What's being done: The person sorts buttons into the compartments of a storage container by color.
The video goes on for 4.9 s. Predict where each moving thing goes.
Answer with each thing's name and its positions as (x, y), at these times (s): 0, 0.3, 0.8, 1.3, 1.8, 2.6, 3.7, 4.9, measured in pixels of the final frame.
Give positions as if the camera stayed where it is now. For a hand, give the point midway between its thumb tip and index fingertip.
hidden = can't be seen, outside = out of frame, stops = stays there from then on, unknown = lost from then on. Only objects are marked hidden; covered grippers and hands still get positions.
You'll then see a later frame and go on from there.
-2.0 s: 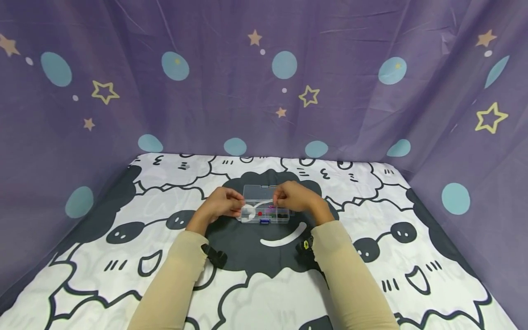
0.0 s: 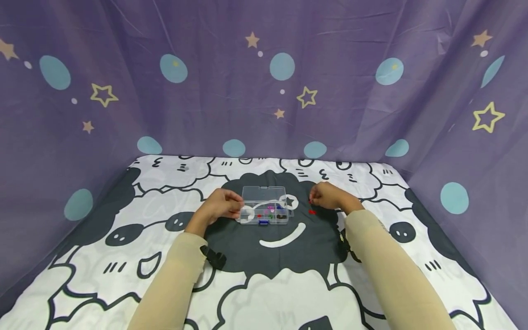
small red button: (312, 201) (311, 198) (309, 195) (301, 192) (288, 195) (272, 201) (265, 207) hidden
right hand: (306, 202) (306, 199) (304, 195) (296, 193) (283, 194) (267, 203) (259, 208) (307, 209)

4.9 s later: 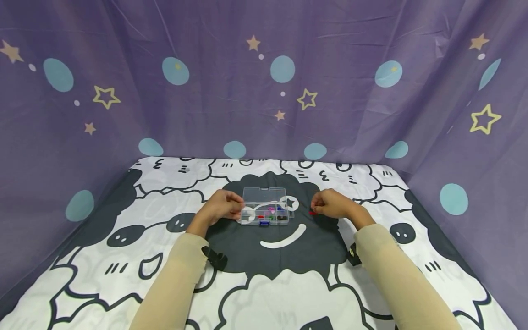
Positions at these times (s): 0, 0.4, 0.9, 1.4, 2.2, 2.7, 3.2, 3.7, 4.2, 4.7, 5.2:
small red button: (314, 213) (316, 213) (315, 212) (314, 210) (316, 207) (314, 206) (310, 207) (304, 206) (294, 205) (283, 206) (273, 208)
right hand: (307, 210) (312, 215) (311, 214) (310, 210) (312, 207) (310, 207) (305, 207) (298, 206) (290, 206) (278, 206) (270, 208)

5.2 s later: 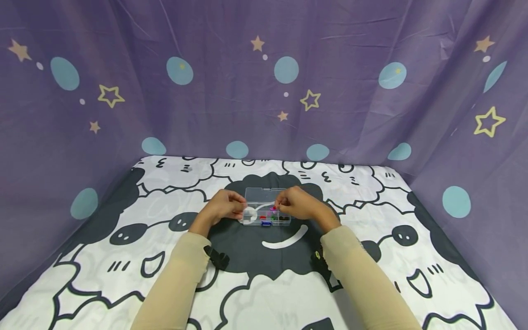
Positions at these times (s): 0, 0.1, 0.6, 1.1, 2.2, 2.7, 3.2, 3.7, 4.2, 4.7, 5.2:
small red button: (276, 208) (274, 208) (267, 210) (260, 213) hidden hidden hidden hidden hidden hidden hidden
right hand: (272, 208) (270, 209) (262, 211) (255, 212) (281, 208) (297, 210) (306, 211) (308, 214) (308, 215) (312, 212) (307, 209)

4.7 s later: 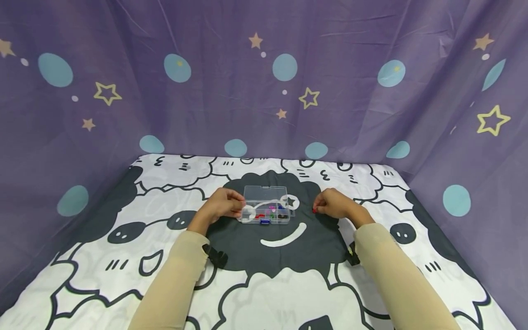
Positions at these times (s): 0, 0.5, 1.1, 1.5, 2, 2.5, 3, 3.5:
small red button: (314, 211) (312, 206) (303, 201) (293, 201) (282, 203) (271, 206) (265, 206) (263, 205)
right hand: (310, 210) (306, 208) (296, 203) (287, 203) (277, 204) (267, 207) (259, 207) (257, 206)

